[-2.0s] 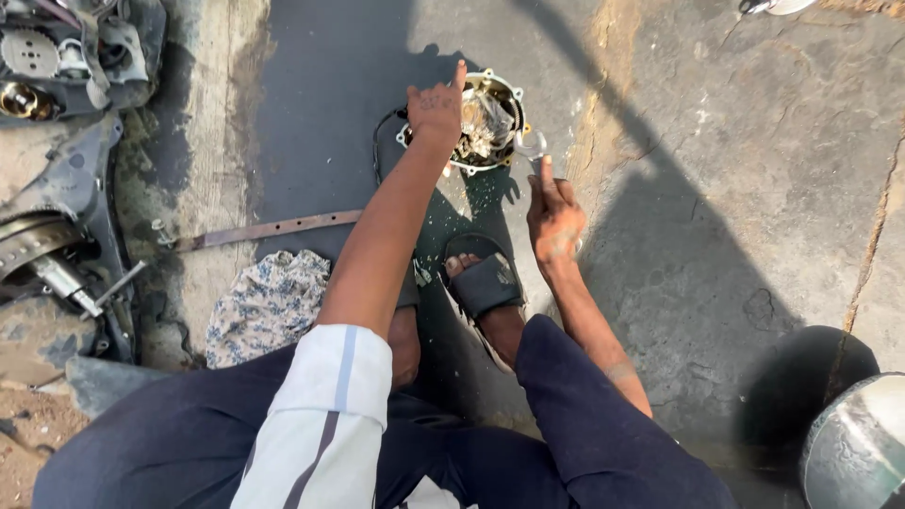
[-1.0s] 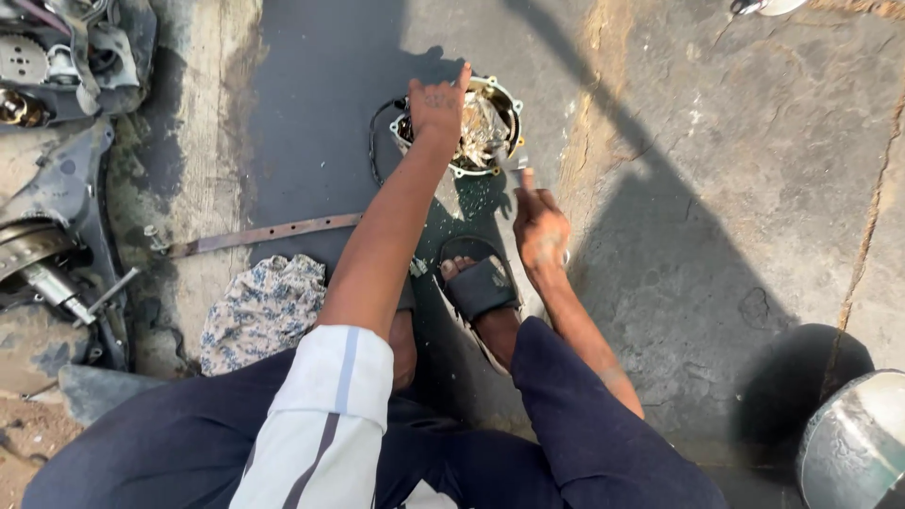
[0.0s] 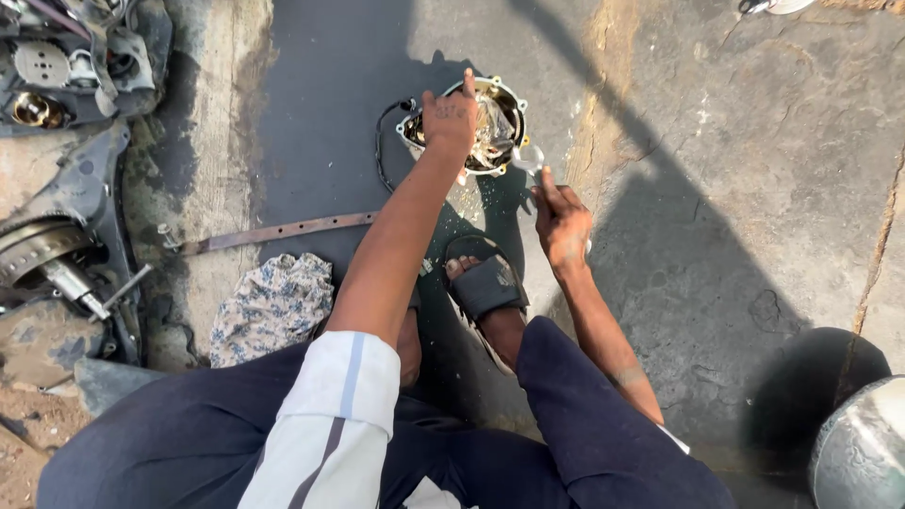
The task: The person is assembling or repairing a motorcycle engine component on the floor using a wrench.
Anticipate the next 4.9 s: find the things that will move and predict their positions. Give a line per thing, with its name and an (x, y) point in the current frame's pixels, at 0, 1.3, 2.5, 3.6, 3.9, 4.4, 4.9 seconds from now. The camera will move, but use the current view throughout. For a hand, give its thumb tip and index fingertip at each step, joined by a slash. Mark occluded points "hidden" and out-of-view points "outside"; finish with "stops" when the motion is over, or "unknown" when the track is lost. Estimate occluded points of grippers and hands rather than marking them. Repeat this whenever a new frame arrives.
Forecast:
silver open-end wrench: (556, 204) (547, 205) (544, 212) (530, 224) (534, 219) (530, 217) (539, 219)
left hand: (459, 142)/(461, 73) (453, 171)/(488, 77) (459, 120)/(487, 75) (460, 130)/(487, 83) (460, 127)/(487, 78) (458, 125)/(488, 75) (464, 137)/(488, 79)
right hand: (535, 192)/(542, 167) (526, 201)/(524, 176) (528, 199)/(542, 177) (512, 211)/(515, 187) (520, 207)/(522, 184) (510, 205)/(512, 179) (519, 210)/(524, 184)

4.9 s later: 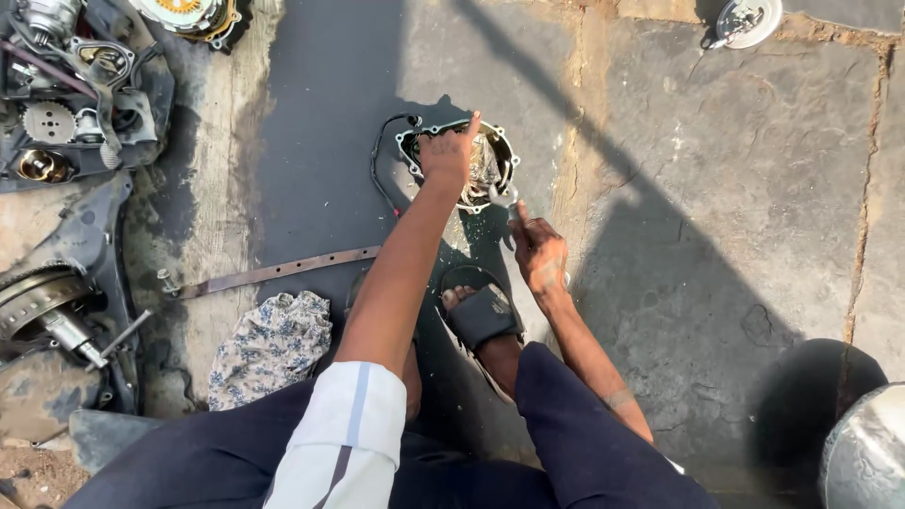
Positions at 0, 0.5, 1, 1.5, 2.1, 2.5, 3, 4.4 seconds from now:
right hand: (514, 228)/(517, 203) (515, 225)/(520, 199) (521, 217)/(531, 191) (513, 218)/(525, 194) (503, 230)/(507, 206) (524, 217)/(532, 193) (530, 215)/(540, 192) (517, 220)/(522, 196)

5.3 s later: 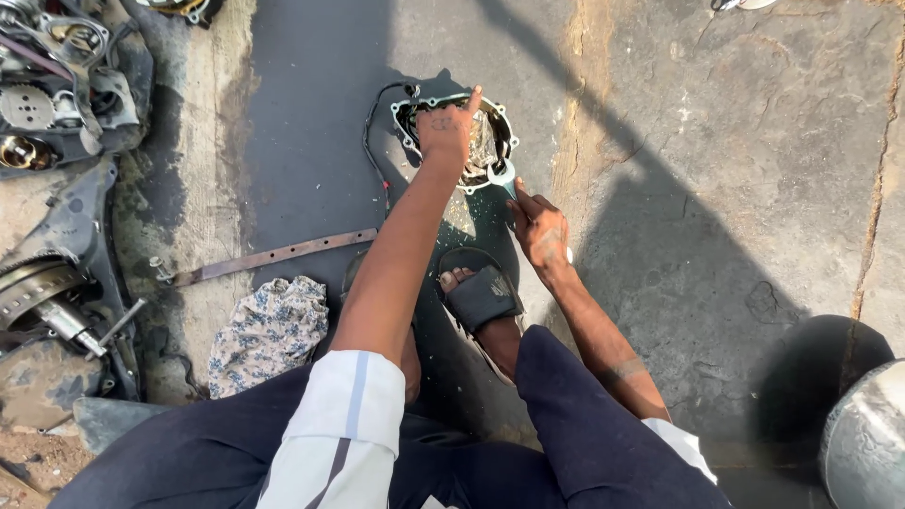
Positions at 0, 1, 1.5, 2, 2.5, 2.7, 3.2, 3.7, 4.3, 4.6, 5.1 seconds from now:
silver open-end wrench: (533, 216) (526, 228) (516, 226) (524, 220) (526, 218) (525, 222) (526, 219) (515, 225) (524, 229) (540, 222) (522, 226)
left hand: (453, 136)/(476, 86) (444, 192)/(452, 81) (443, 146)/(451, 83) (445, 164)/(454, 78) (441, 144)/(453, 84) (443, 142)/(454, 82) (440, 151)/(451, 80) (441, 147)/(454, 83) (441, 141)/(447, 79) (436, 140)/(434, 81) (449, 157)/(419, 89)
right hand: (512, 203)/(515, 182) (501, 217)/(505, 192) (494, 220)/(491, 193) (508, 209)/(513, 181) (509, 205)/(515, 178) (507, 211)/(515, 184) (506, 208)/(512, 184) (493, 217)/(493, 190) (508, 218)/(518, 195) (527, 210)/(542, 189) (511, 214)/(515, 190)

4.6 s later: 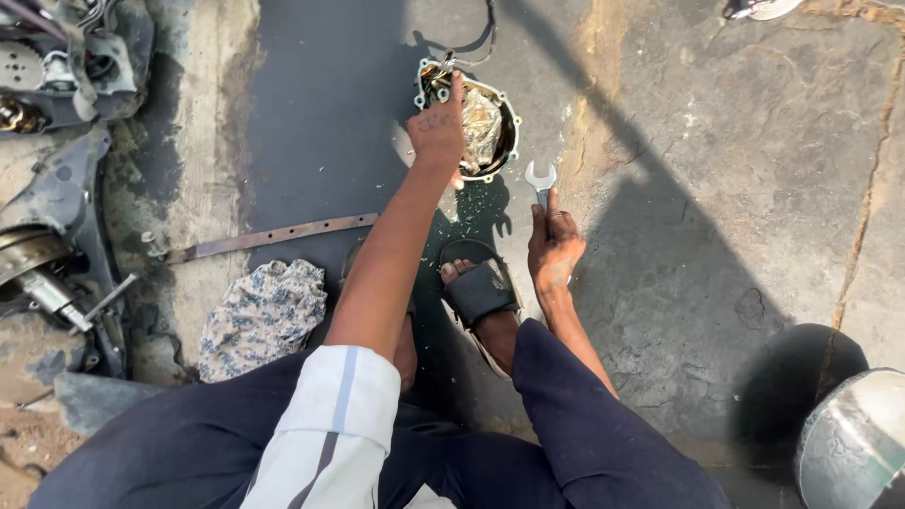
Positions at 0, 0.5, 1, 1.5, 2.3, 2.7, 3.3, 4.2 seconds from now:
metal engine stator cover with wire: (471, 123) (471, 131) (472, 133) (465, 141) (472, 125) (486, 140) stops
silver open-end wrench: (549, 222) (531, 225) (535, 219) (547, 213) (525, 222) (539, 233) (547, 217) (544, 210)
left hand: (448, 134)/(451, 75) (461, 152)/(435, 81) (455, 152)/(437, 88) (473, 186)/(438, 83) (457, 167)/(445, 84) (459, 141)/(509, 102) (485, 196)/(448, 89) (468, 195)/(467, 83)
right hand: (537, 209)/(553, 189) (520, 212)/(525, 189) (520, 207)/(526, 184) (527, 200)/(531, 176) (504, 211)/(507, 187) (524, 220)/(539, 201) (528, 204)/(533, 182) (515, 204)/(515, 180)

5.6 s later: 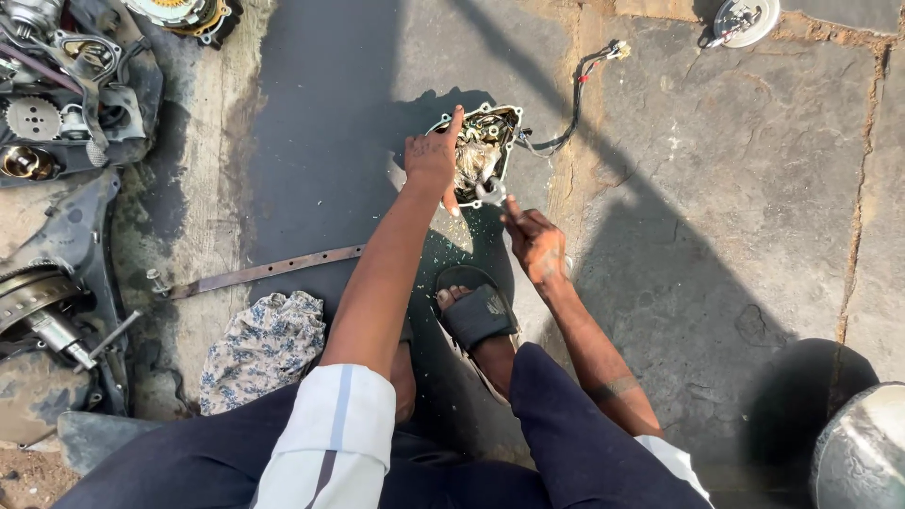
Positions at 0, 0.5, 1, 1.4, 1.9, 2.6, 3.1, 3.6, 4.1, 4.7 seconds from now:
metal engine stator cover with wire: (474, 156) (476, 151) (474, 149) (472, 150) (472, 151) (468, 149) (466, 155) (472, 146) (477, 158) (484, 171)
silver open-end wrench: (529, 229) (534, 222) (522, 227) (525, 231) (521, 231) (560, 261) (558, 273) stops
left hand: (455, 206)/(458, 98) (454, 204)/(456, 98) (457, 204)/(458, 98) (455, 205)/(457, 99) (455, 204)/(454, 100) (482, 178)/(440, 166) (461, 200)/(499, 197) (473, 156)/(472, 145) (455, 203)/(442, 193) (483, 222)/(475, 220)
right hand: (505, 220)/(505, 197) (514, 207)/(522, 183) (498, 217)/(502, 196) (500, 217)/(506, 197) (497, 216)/(501, 213) (548, 254)/(553, 237) (503, 239)/(491, 229) (495, 200)/(492, 186) (503, 173)/(505, 163) (579, 132)/(581, 127)

